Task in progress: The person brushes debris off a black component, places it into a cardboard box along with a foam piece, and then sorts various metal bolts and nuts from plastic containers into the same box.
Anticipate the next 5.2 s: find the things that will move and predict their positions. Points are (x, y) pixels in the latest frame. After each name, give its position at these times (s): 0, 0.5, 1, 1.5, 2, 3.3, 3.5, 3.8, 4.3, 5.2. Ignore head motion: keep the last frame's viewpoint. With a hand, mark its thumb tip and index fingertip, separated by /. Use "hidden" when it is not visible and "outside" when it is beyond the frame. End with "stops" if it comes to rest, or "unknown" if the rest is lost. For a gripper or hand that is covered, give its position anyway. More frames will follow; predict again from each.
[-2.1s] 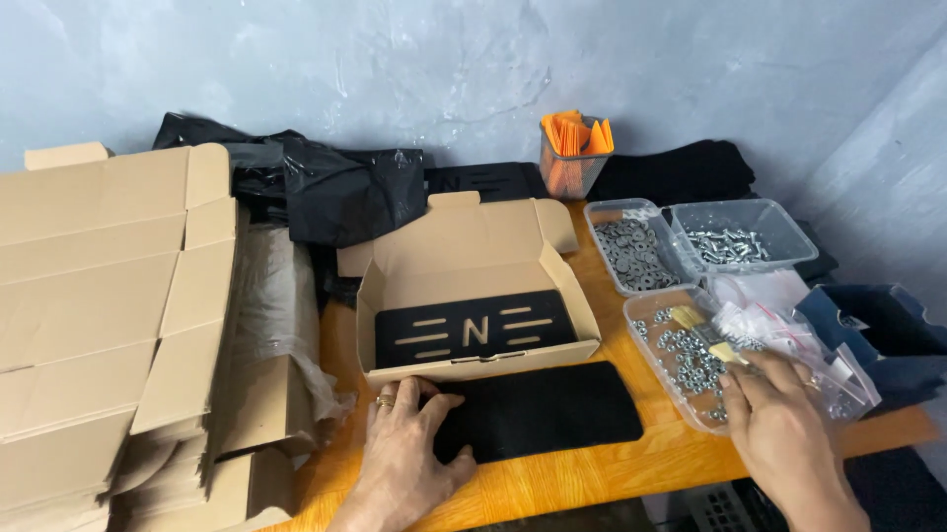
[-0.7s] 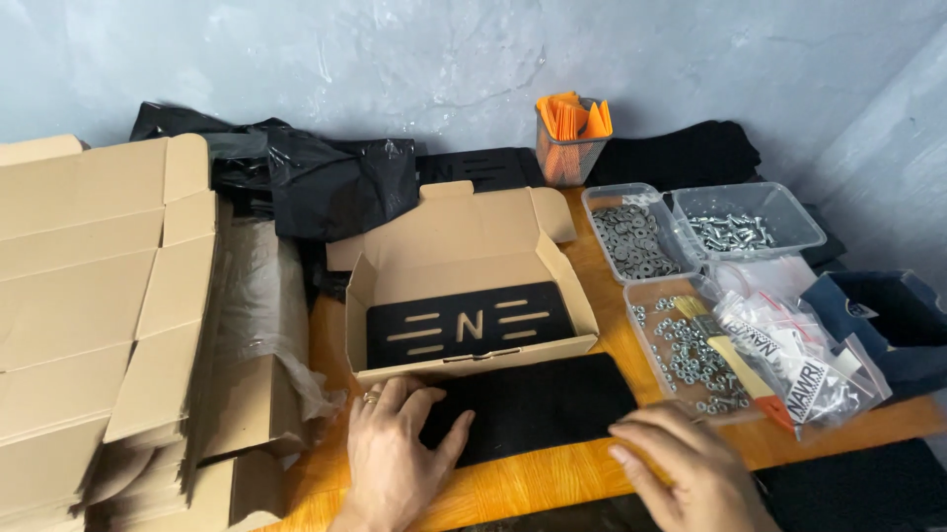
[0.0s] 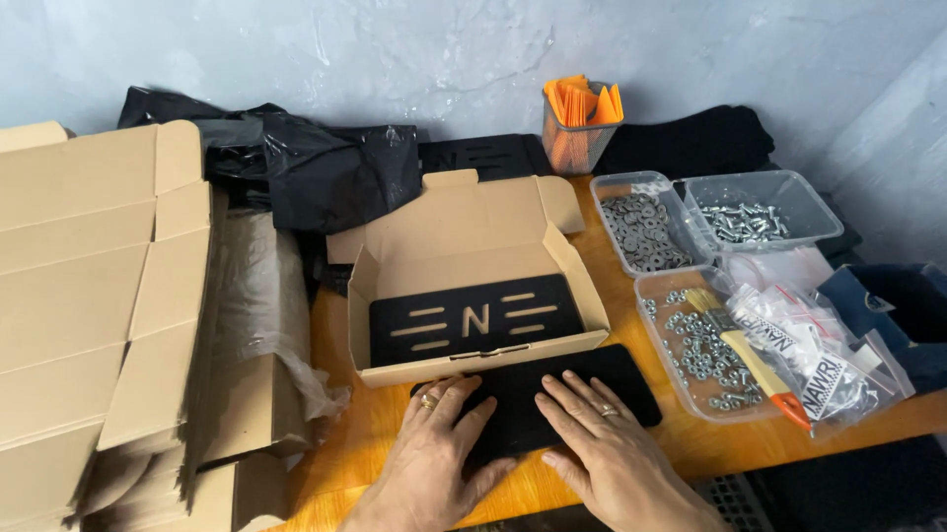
black foam pad: (533, 400) (534, 395) (530, 402) (536, 438) (544, 435) (490, 268) (475, 270) (483, 299) (486, 312) (480, 317)
left hand: (510, 459)/(494, 399) (466, 447)/(485, 407) (454, 420)/(456, 394) (418, 397)/(413, 443) (462, 421)/(470, 416) (367, 289)/(338, 262) (372, 287)/(333, 232) (393, 320)/(362, 247) (394, 321)/(397, 309) (405, 331)/(396, 323)
right hand: (547, 453)/(537, 398) (580, 429)/(560, 402) (611, 416)/(591, 395) (605, 455)/(576, 429) (609, 433)/(619, 372) (604, 270)/(608, 211) (569, 258)/(568, 209) (554, 277)/(546, 231) (555, 296)/(550, 264) (539, 286)/(540, 291)

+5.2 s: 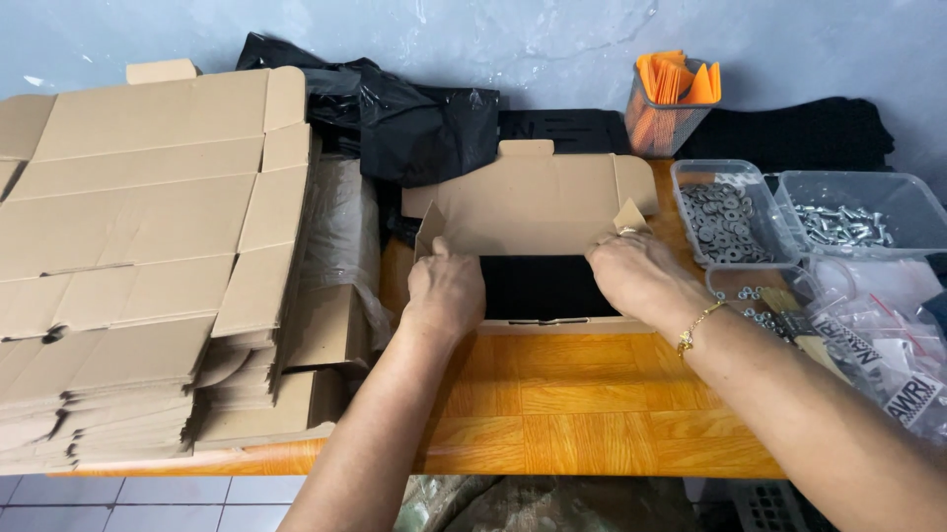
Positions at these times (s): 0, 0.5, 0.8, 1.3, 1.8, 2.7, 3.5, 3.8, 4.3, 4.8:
left hand: (463, 290)/(456, 281) (501, 275)/(502, 265) (526, 277)/(510, 266) (528, 287)/(510, 263) (528, 292)/(511, 261) (526, 292)/(508, 264) (523, 288)/(509, 264) (524, 289)/(510, 264) (545, 318)/(510, 266) (532, 322)/(507, 264)
right hand: (602, 263)/(600, 269) (596, 259)/(588, 269) (604, 261)/(597, 263) (616, 287)/(597, 267) (607, 293)/(582, 251) (586, 296)/(588, 268) (570, 295)/(562, 275) (585, 299)/(573, 276) (579, 313)/(573, 270) (573, 316)/(573, 268)

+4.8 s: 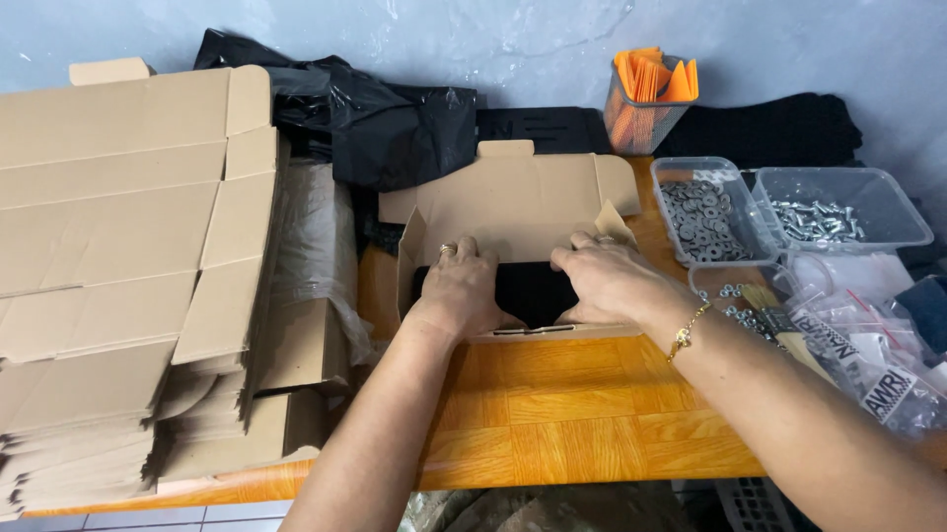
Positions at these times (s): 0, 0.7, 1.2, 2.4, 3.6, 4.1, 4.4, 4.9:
black foam pad: (527, 293) (525, 292) (523, 292) (530, 294) (549, 290) stops
left hand: (518, 328)/(491, 269) (500, 323)/(491, 270) (488, 322)/(492, 276) (490, 302)/(483, 248) (547, 268)/(533, 264) (533, 245)/(516, 249) (539, 245)/(532, 251) (531, 236)/(517, 258)
right hand: (560, 321)/(558, 271) (584, 310)/(560, 275) (583, 307)/(569, 282) (613, 358)/(605, 336) (849, 300)/(837, 286) (827, 288)/(837, 299) (831, 282)/(824, 278) (840, 296)/(826, 298)

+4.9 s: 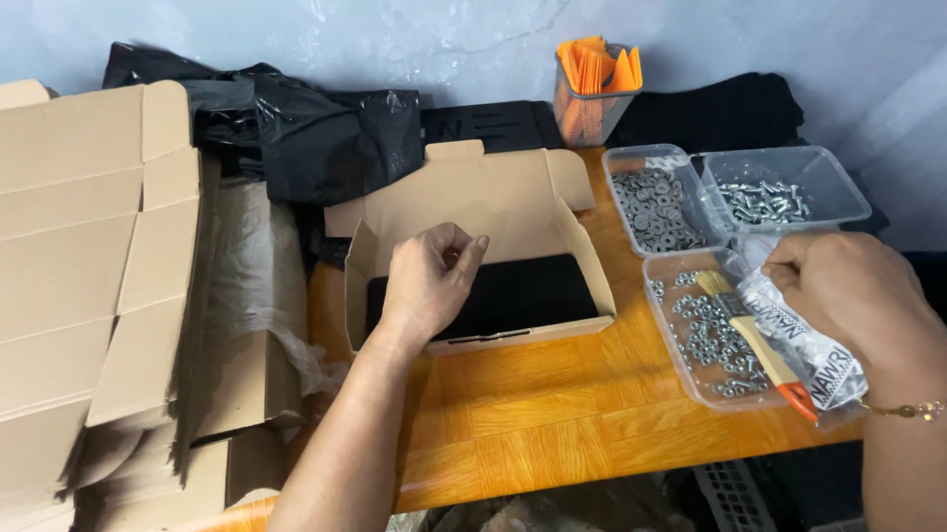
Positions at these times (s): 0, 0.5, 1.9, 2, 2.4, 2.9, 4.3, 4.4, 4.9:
small silver bolt: hidden hidden hidden hidden hidden (661, 186) (515, 260) (514, 257) (519, 265)
flat metal washer: hidden hidden hidden hidden hidden hidden hidden (659, 225) (633, 194)
left hand: (483, 243)/(470, 266) (492, 254)/(486, 266) (502, 260)/(492, 270) (503, 259)/(493, 270) (504, 261)/(495, 273) (518, 261)/(514, 269) (519, 256)/(512, 250) (516, 253)/(511, 250) (517, 266)/(513, 261)
right hand: (790, 278)/(777, 280) (778, 283)/(779, 290) (745, 210)/(743, 214) (741, 208)/(739, 212) (753, 197)/(758, 203) (654, 206)/(637, 194) (647, 222)/(656, 213) (655, 215)/(657, 209) (634, 197)/(627, 193)

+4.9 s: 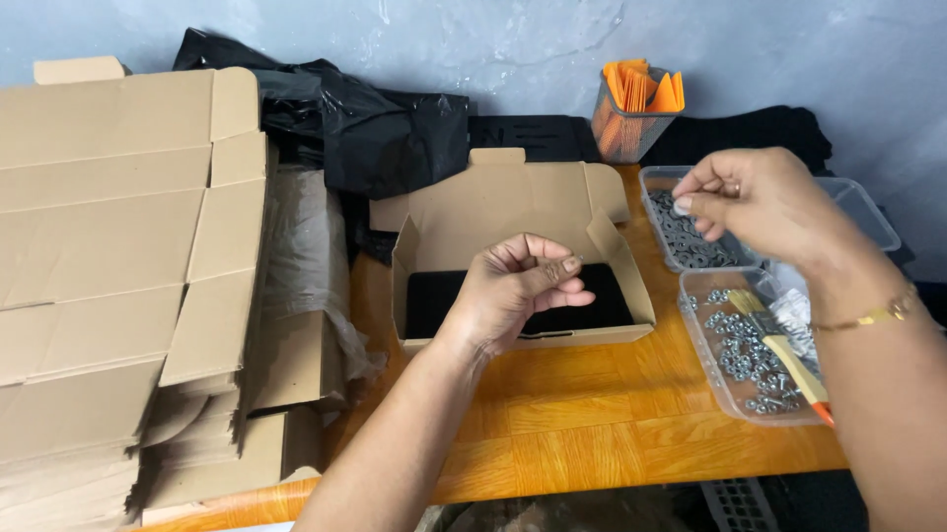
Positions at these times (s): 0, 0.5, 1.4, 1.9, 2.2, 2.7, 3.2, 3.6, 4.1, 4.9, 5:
small silver bolt: (573, 265) (591, 272) (591, 271) (590, 273) (592, 275) (596, 276) (605, 280) (578, 262) stops
flat metal washer: (682, 205) (619, 270) (599, 271) (598, 275) (600, 275) (599, 275) (603, 280) (574, 263) (569, 259) stops
left hand: (571, 265)/(567, 260) (577, 282)/(574, 261) (584, 261)/(580, 260) (582, 264)/(578, 264) (587, 265)/(583, 267) (593, 264)/(596, 265) (599, 276)/(604, 279) (566, 262)/(572, 263) (560, 259)/(565, 258) stops
right hand: (684, 209)/(676, 205) (618, 281)/(622, 255) (602, 272)/(607, 267) (608, 273)/(604, 261) (615, 274)/(617, 265) (591, 277)/(600, 265) (603, 283)/(607, 271) (680, 290)/(680, 271) (718, 349)/(710, 345) (714, 324)/(719, 329) (730, 302)/(733, 290)

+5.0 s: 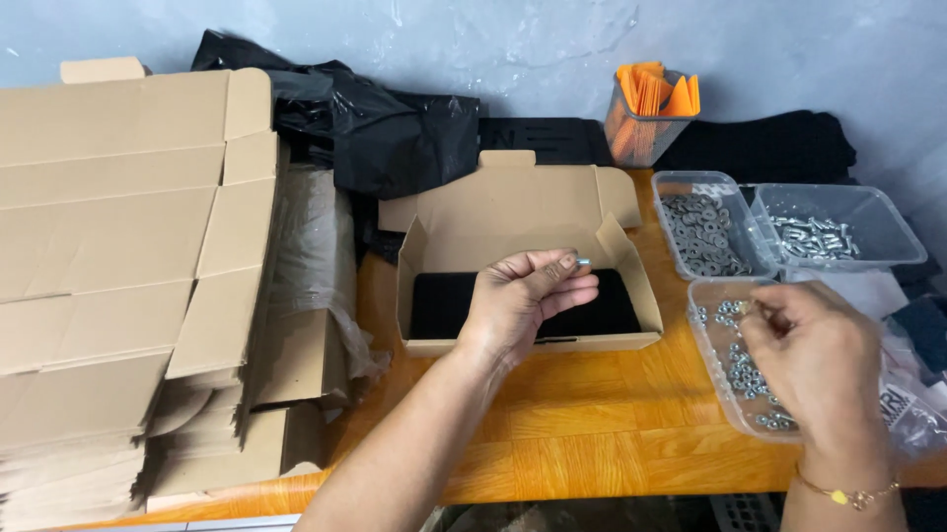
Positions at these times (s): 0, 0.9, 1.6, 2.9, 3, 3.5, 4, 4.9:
small silver bolt: (582, 262) (556, 243) (556, 247) (560, 258) (557, 256) stops
flat metal washer: (576, 262) (551, 244) (552, 247) (556, 258) (553, 257) hidden hidden hidden
small silver nut: (752, 304) (566, 243) (563, 248) (567, 257) (564, 257) (561, 259) hidden hidden
left hand: (570, 262)/(573, 260) (549, 239)/(548, 237) (549, 242)/(547, 239) (554, 246)/(557, 251) stops
right hand: (745, 310)/(748, 298) (571, 245)/(565, 232) (568, 247)/(565, 239) (558, 258)/(562, 240) (558, 260)/(556, 242) (565, 258)/(560, 255) (565, 256)/(564, 263) (565, 257)/(567, 256)

